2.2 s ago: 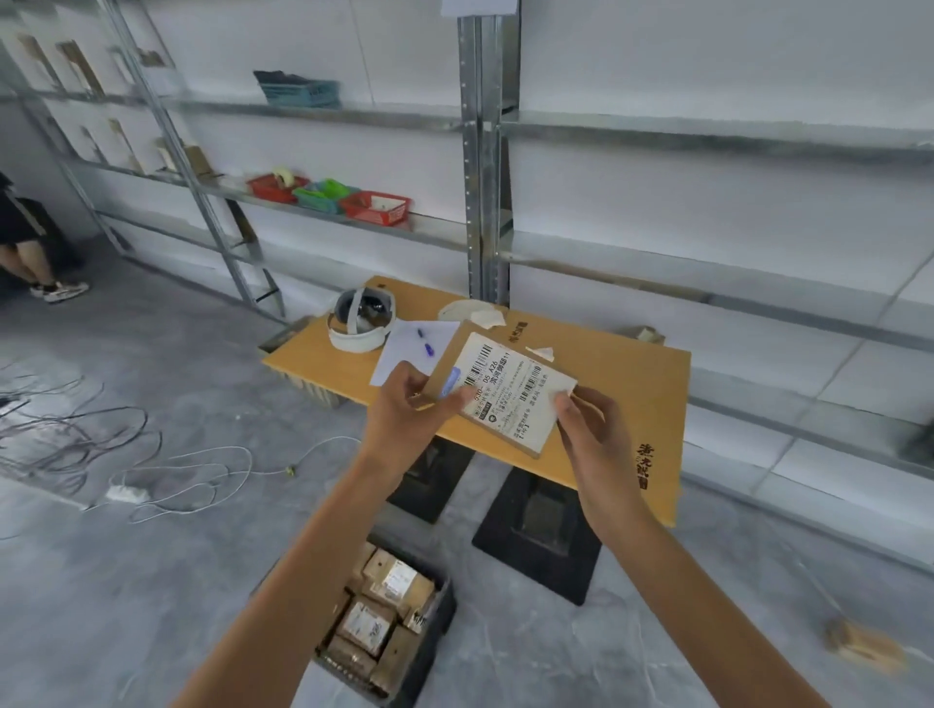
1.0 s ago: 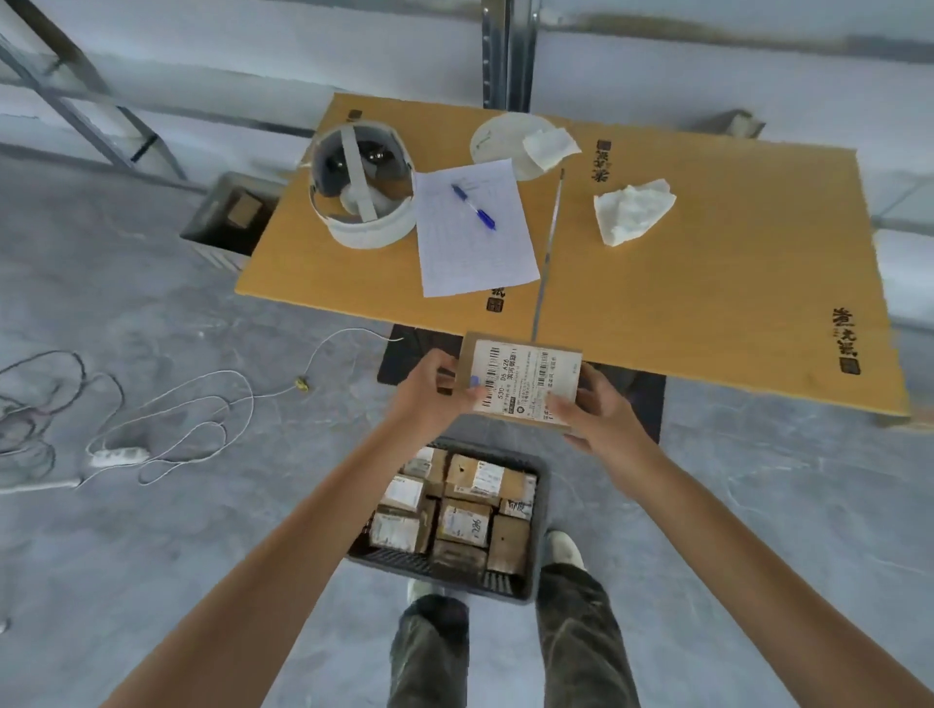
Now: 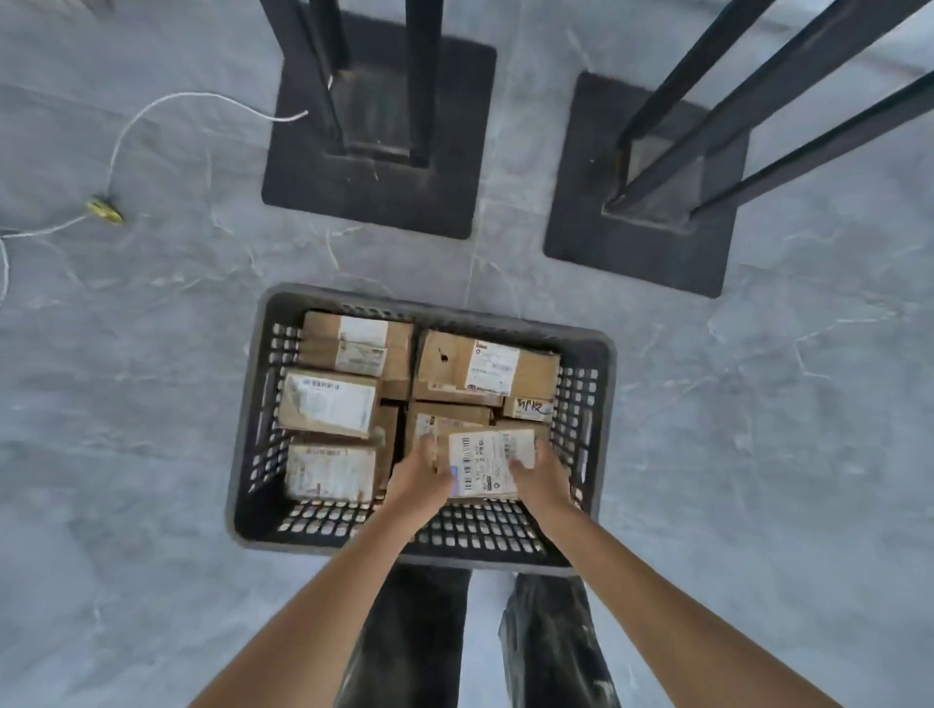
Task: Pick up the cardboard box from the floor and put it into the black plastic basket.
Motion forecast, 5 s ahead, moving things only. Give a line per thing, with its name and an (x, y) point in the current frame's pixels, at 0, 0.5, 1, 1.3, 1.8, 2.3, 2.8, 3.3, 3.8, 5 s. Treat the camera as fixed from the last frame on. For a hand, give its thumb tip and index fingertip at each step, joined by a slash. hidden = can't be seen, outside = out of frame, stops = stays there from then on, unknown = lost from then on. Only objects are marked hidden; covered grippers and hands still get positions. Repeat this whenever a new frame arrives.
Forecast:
cardboard box with blue-marked white label: (487, 461) (528, 451) (535, 459) (529, 462) (534, 485) (602, 535) hidden hidden hidden hidden
left hand: (448, 466)/(442, 435) (519, 478)/(517, 475) (520, 484)/(517, 453) (505, 459)/(507, 428) (506, 490)/(514, 466) (550, 384)/(562, 369) unknown
right hand: (512, 454)/(519, 436) (522, 428)/(517, 410) (541, 434)/(531, 425) (543, 434)/(537, 441) (546, 469)/(534, 454) (601, 403)/(591, 406) unknown

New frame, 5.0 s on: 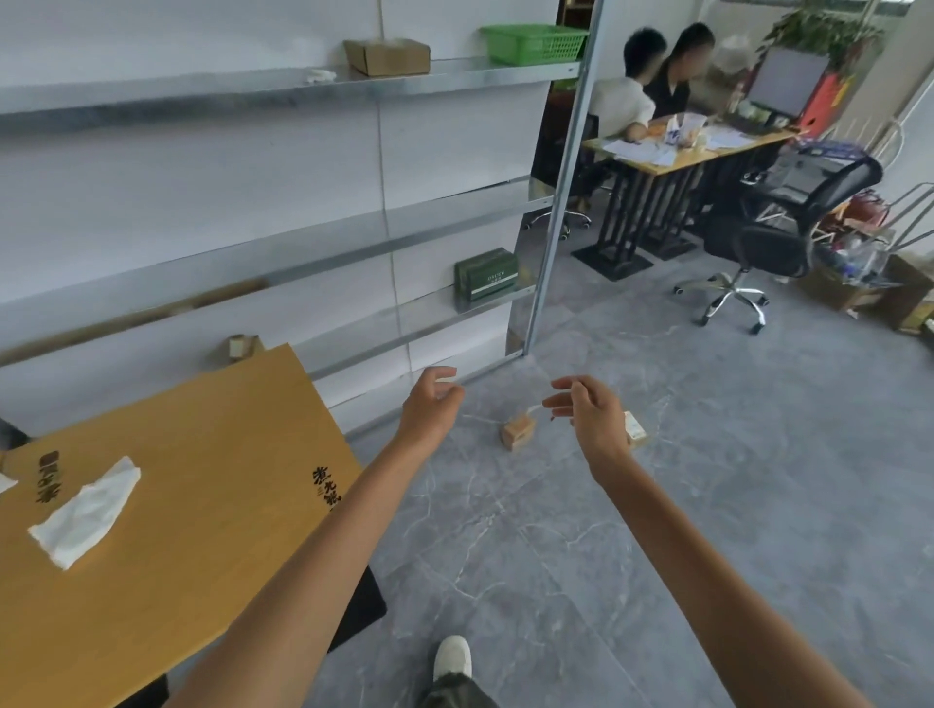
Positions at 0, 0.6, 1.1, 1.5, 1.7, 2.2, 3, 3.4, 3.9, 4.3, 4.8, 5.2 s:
square cardboard box with barcode label: (518, 431) (518, 431) (518, 431) (518, 431) (518, 430) (520, 379) (453, 200) (403, 188) (431, 212) (417, 271) (292, 506) (226, 644)
left hand: (457, 383)/(455, 370) (491, 321)/(503, 328) (508, 345)/(513, 345) (499, 413)/(491, 414) (506, 421)/(507, 434) (519, 375)/(497, 369) (436, 191)/(421, 202) (385, 188)/(367, 191) (389, 216)/(384, 221) (358, 278)/(355, 276) (177, 589)/(169, 567) outside
right hand: (580, 390)/(553, 388) (585, 329)/(570, 327) (578, 333)/(570, 333) (532, 402)/(535, 400) (520, 416)/(523, 416) (524, 369)/(535, 372) (458, 196)/(460, 187) (419, 172)/(415, 160) (452, 199)/(438, 172) (446, 252)/(429, 217) (356, 434)/(344, 402) (305, 533)/(262, 528)

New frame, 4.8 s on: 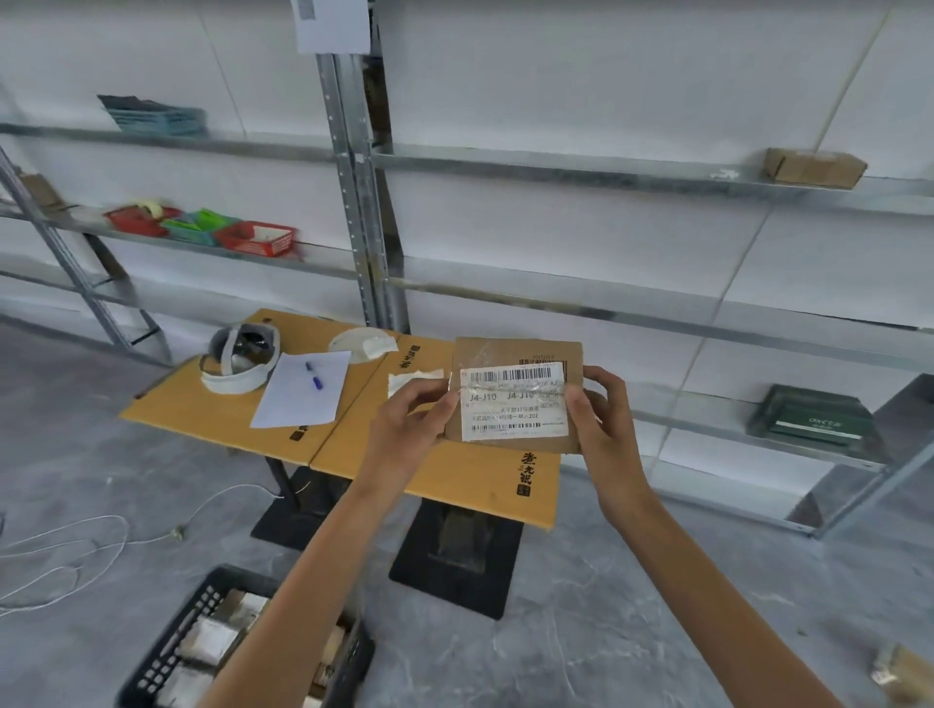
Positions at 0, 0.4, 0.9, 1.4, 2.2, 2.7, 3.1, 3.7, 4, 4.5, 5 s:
square cardboard box with barcode label: (515, 396) (454, 428) (240, 448) (72, 434) (189, 541) (232, 655) (254, 655) (249, 655) (232, 639) (232, 639) hidden
left hand: (454, 393)/(455, 386) (392, 430)/(393, 426) (195, 446)/(199, 445) (46, 428)/(48, 430) (154, 533)/(169, 531) (200, 654)/(216, 636) (235, 670)/(248, 652) (222, 689)/(244, 650) (223, 625)/(240, 604) (180, 403)/(197, 393) (252, 359)/(272, 339)
right hand: (568, 387)/(573, 368) (511, 415)/(498, 394) (297, 439)/(299, 422) (126, 433)/(131, 421) (211, 549)/(226, 540) (242, 664)/(263, 662) (247, 675)/(275, 663) (250, 681)/(271, 664) (240, 617)/(251, 613) (222, 407)/(217, 406) (280, 403)/(252, 408)

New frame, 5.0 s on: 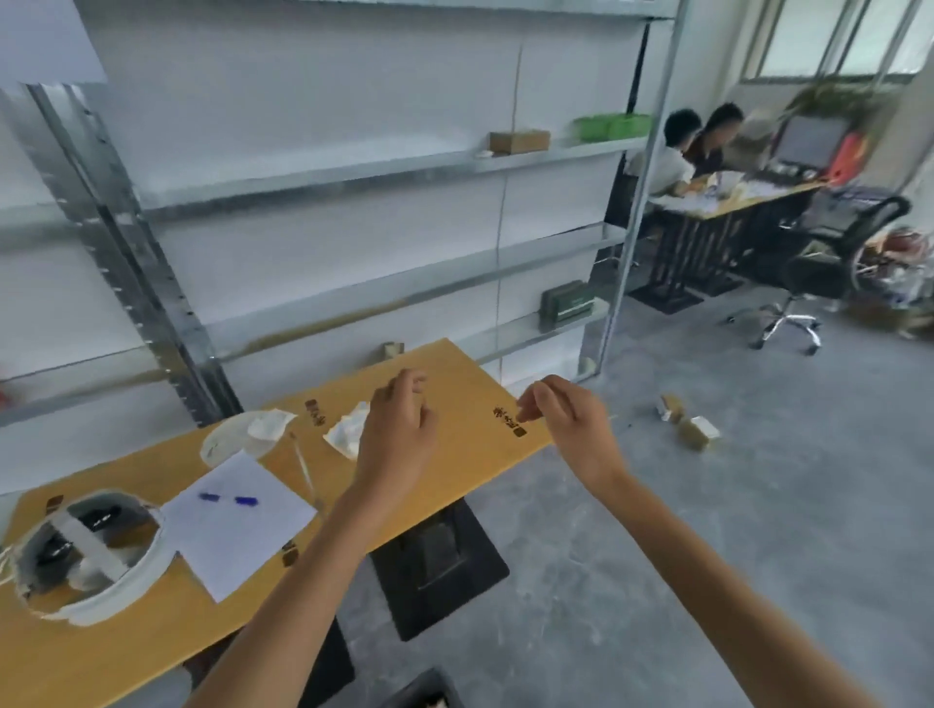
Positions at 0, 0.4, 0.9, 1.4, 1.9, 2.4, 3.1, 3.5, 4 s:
rectangular cardboard box with large shipping label: (699, 432) (699, 432) (699, 432) (699, 432) (699, 432) (699, 432) (699, 432) (700, 432) (709, 412)
left hand: (426, 400)/(428, 371) (661, 368)/(651, 344) (745, 339)/(730, 323) (715, 296)/(698, 299) (744, 302)/(727, 308) (729, 311)/(721, 316) (698, 355)/(701, 354) (698, 422)/(690, 424) (706, 399)/(708, 400)
right hand: (539, 387)/(520, 407) (769, 364)/(755, 369) (854, 344)/(838, 347) (843, 322)/(822, 325) (851, 300)/(821, 315) (805, 316)/(790, 325) (746, 373)/(744, 379) (709, 422)/(716, 424) (721, 398)/(723, 400)

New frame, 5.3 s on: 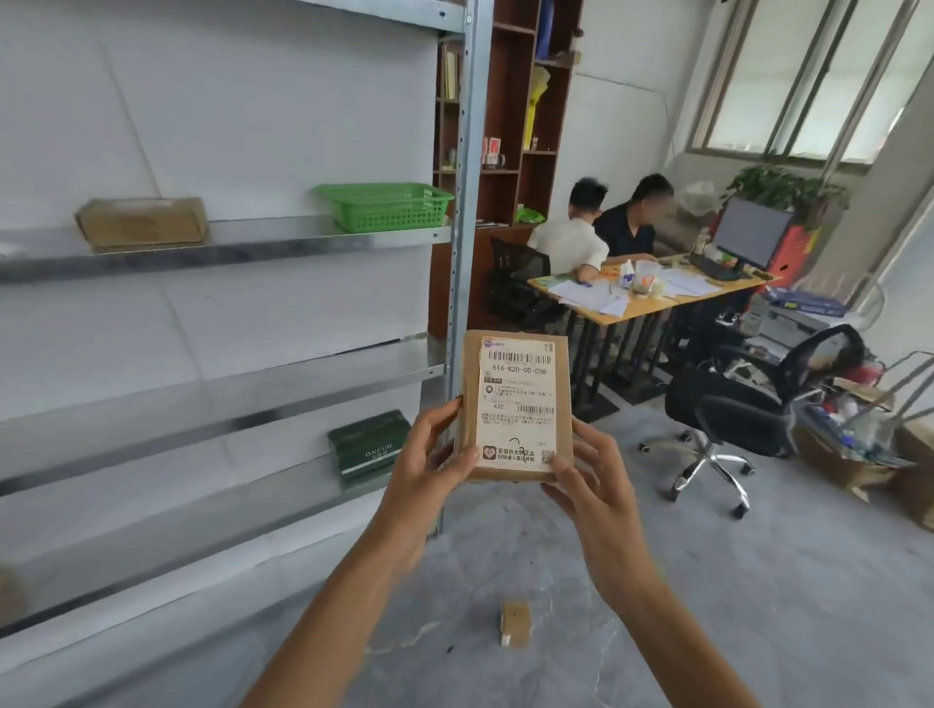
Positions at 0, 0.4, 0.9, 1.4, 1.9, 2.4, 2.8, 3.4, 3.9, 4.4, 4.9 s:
rectangular cardboard box with large shipping label: (517, 406) (340, 474) outside hidden hidden hidden hidden hidden hidden hidden hidden
left hand: (490, 450)/(468, 404) (272, 565)/(252, 481) outside unknown
right hand: (554, 462)/(561, 424) (375, 572)/(394, 501) outside unknown

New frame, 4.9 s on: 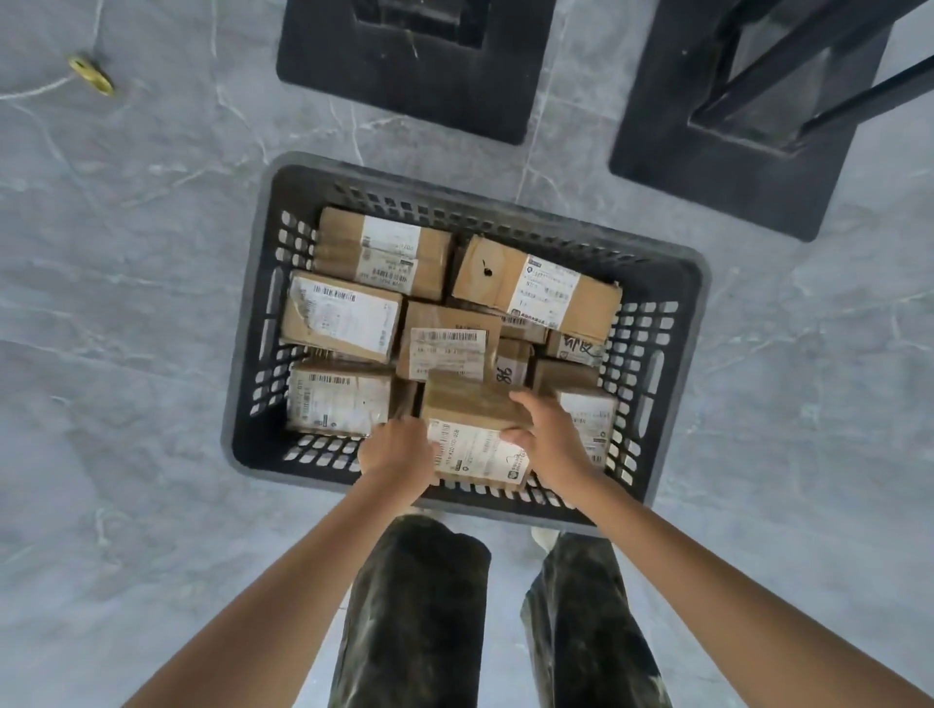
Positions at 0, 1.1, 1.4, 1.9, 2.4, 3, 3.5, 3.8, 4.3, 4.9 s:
cardboard box with blue-marked white label: (585, 419) (585, 419) (585, 419) (585, 419) (585, 419) (576, 430) (558, 376) (555, 361) (548, 358) (530, 351)
rectangular cardboard box with large shipping label: (477, 434) (484, 446) (480, 445) (469, 430) (458, 428) stops
left hand: (439, 436)/(419, 441) (473, 430)/(443, 393) (445, 386)/(444, 366) (442, 388)/(423, 366) (425, 448)/(420, 378) (444, 420)/(474, 360) (461, 446)/(479, 380) (461, 445)/(480, 380) (486, 453)/(510, 385) (490, 436)/(500, 384)
right hand: (499, 433)/(507, 394) (521, 423)/(509, 396) (518, 424)/(505, 406) (499, 404)/(509, 387) (489, 444)/(493, 430) (553, 433)/(583, 387) (535, 351)/(576, 332) (529, 338)/(578, 323) (533, 387)/(556, 376) (539, 391)/(560, 349)

